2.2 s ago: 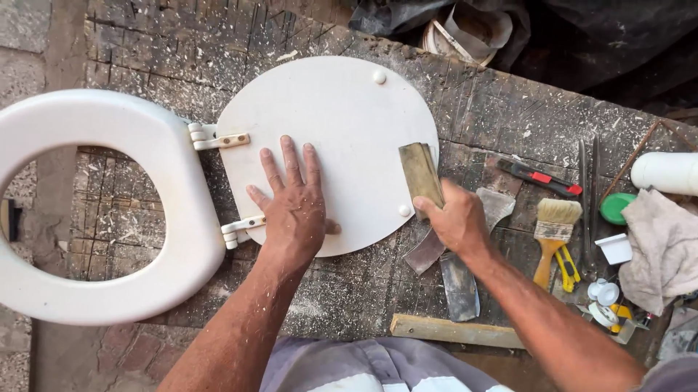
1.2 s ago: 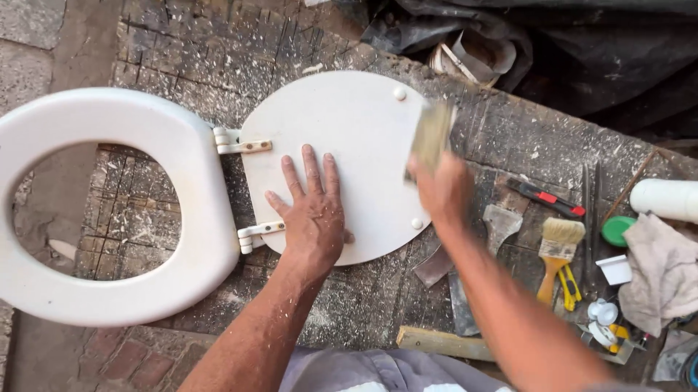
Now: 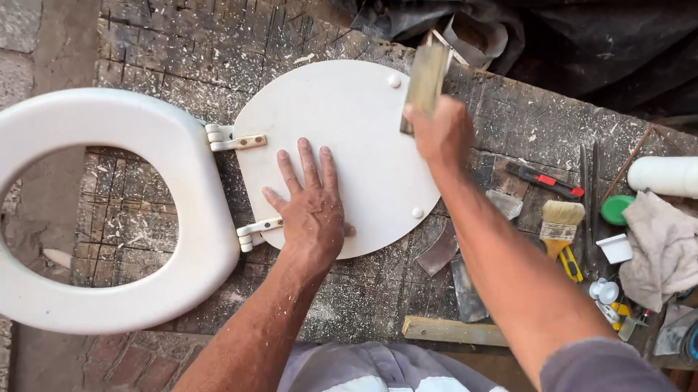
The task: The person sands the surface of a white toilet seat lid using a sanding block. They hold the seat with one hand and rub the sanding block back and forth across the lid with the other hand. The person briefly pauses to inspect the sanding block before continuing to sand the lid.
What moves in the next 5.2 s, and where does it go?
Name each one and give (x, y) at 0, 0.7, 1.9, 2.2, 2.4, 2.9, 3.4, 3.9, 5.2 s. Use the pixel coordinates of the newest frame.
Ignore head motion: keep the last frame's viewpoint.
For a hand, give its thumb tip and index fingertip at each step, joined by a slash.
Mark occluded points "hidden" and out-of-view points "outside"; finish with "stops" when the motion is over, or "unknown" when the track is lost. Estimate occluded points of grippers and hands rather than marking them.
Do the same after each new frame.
folded sandpaper sanding block: (425, 86) (431, 105) (407, 177) (403, 210) (399, 200) (441, 191) (417, 191) (423, 189) (413, 64)
right hand: (407, 118)/(426, 125) (403, 137)/(419, 143) (414, 196)/(417, 203) (412, 226)/(412, 233) (406, 217)/(411, 227) (431, 215)/(442, 214) (409, 212)/(426, 215) (418, 208)/(434, 217) (400, 80)/(417, 90)

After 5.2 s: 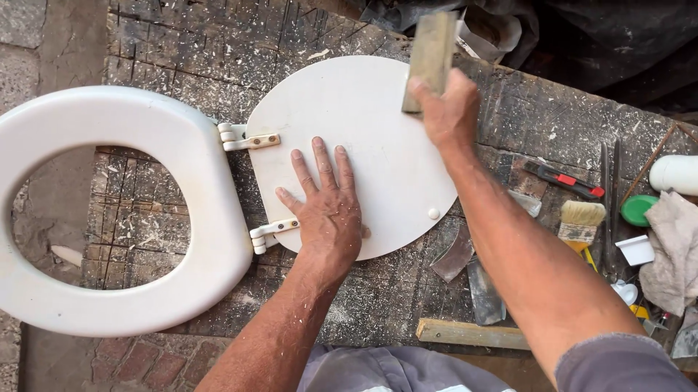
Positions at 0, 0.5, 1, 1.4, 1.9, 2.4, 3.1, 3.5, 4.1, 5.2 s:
folded sandpaper sanding block: (431, 60) (406, 61) (411, 93) (393, 103) (404, 175) (386, 93) (416, 136) (313, 92) (319, 75) (354, 79)
left hand: (370, 235)/(340, 148) (367, 233)/(340, 149) (365, 233)/(339, 154) (364, 235)/(340, 153) (367, 238)/(342, 159) (368, 241)/(338, 165) (350, 228)/(317, 163) (311, 208)/(271, 155) (311, 209)/(274, 157) (306, 206)/(268, 154)
right hand: (417, 77)/(434, 87) (421, 80)/(419, 83) (429, 120)/(423, 108) (394, 135)/(386, 109) (415, 199)/(399, 173) (386, 127)/(377, 89) (425, 160)/(402, 140) (338, 121)/(318, 106) (342, 107)/(318, 88) (382, 106)/(351, 81)

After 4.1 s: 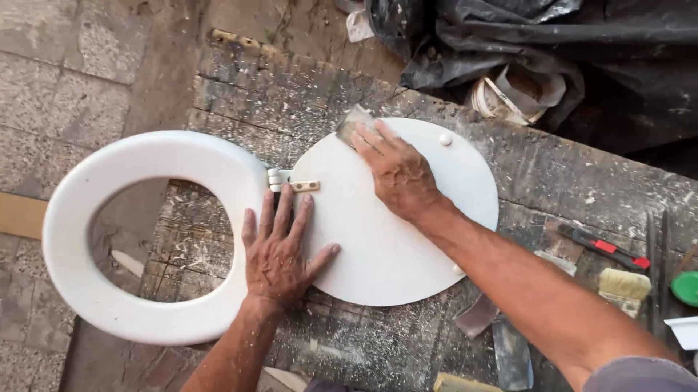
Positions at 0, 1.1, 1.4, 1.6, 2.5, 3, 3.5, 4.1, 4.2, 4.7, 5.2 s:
folded sandpaper sanding block: (357, 127) (388, 132) (321, 140) (317, 146) (294, 145) (376, 127) (311, 142) (300, 158) (306, 155) (312, 154) (314, 160)
left hand: (337, 246)/(310, 196) (333, 244)/(304, 193) (336, 244)/(309, 193) (334, 245)/(308, 193) (334, 244)/(308, 193) (334, 245)/(306, 193) (335, 246)/(308, 194) (338, 243)/(312, 193) (340, 242)/(318, 199) (363, 282)/(346, 205) (352, 268)/(345, 203)
right hand: (375, 156)/(355, 138) (412, 158)/(386, 134) (334, 169)/(325, 163) (337, 158)/(322, 155) (318, 168)/(306, 165) (368, 140)/(390, 120) (304, 151)/(315, 142) (288, 166)/(310, 161) (298, 169)/(319, 156) (304, 171)/(322, 156) (309, 172)/(326, 163)

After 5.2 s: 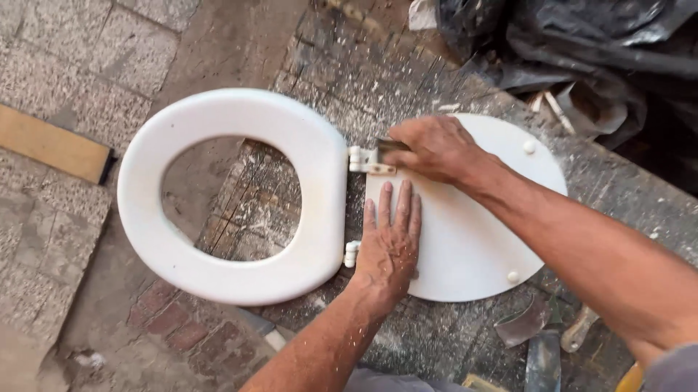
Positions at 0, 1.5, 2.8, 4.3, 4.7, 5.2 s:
folded sandpaper sanding block: (394, 150) (413, 122) (467, 146) (423, 161) (414, 152) (430, 181)
left hand: (411, 263)/(419, 199) (414, 276)/(418, 198) stops
right hand: (388, 161)/(405, 155) (403, 130)/(410, 123) (449, 156)/(468, 148) (408, 174)/(435, 172) (400, 163)/(428, 163) (410, 176)/(432, 176)

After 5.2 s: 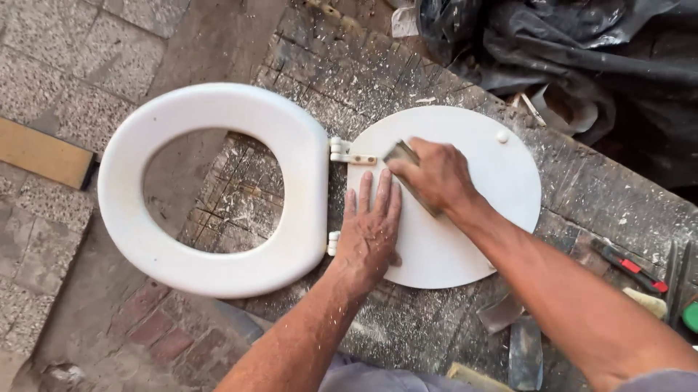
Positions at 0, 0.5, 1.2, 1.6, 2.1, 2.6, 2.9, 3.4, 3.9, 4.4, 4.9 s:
folded sandpaper sanding block: (408, 169) (403, 161) (390, 145) (391, 142) (388, 143) (401, 136) (411, 192) (412, 198) (416, 183) (422, 166) (428, 145)
left hand: (400, 262)/(396, 182) (383, 265)/(374, 190) stops
right hand: (388, 164)/(410, 163) (385, 153)/(411, 157) (373, 143)/(399, 148) (373, 135)/(401, 139) (368, 140)/(394, 142) (381, 130)/(408, 132) (391, 179)/(418, 182) (389, 187)/(417, 191) (397, 173)/(423, 178) (405, 156)/(428, 161) (414, 139)/(438, 147)

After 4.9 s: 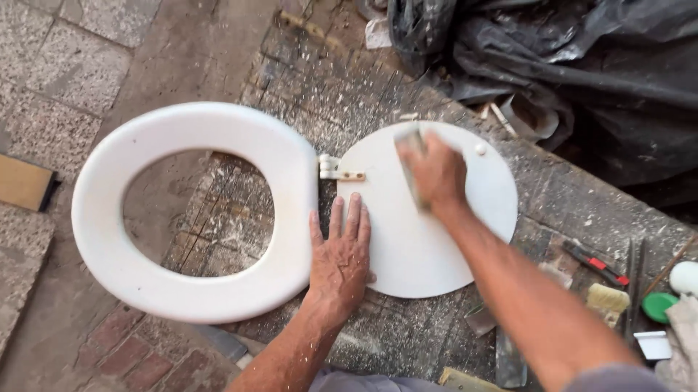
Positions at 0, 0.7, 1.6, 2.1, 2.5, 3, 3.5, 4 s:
folded sandpaper sanding block: (412, 160) (426, 223) (435, 149) (460, 320) (506, 310) (480, 213) (449, 202) (445, 174)
left hand: (373, 281)/(365, 210) (372, 280)/(365, 208) (373, 282)/(363, 210) (437, 230)/(422, 163) (466, 275)/(474, 222) (356, 217)/(337, 170) stops
right hand: (399, 155)/(421, 161) (406, 208)/(431, 217) (419, 142)/(443, 152) (457, 318)/(462, 313) (509, 308)/(500, 289) (485, 231)/(474, 211) (444, 212)/(441, 196) (443, 194)/(431, 178)

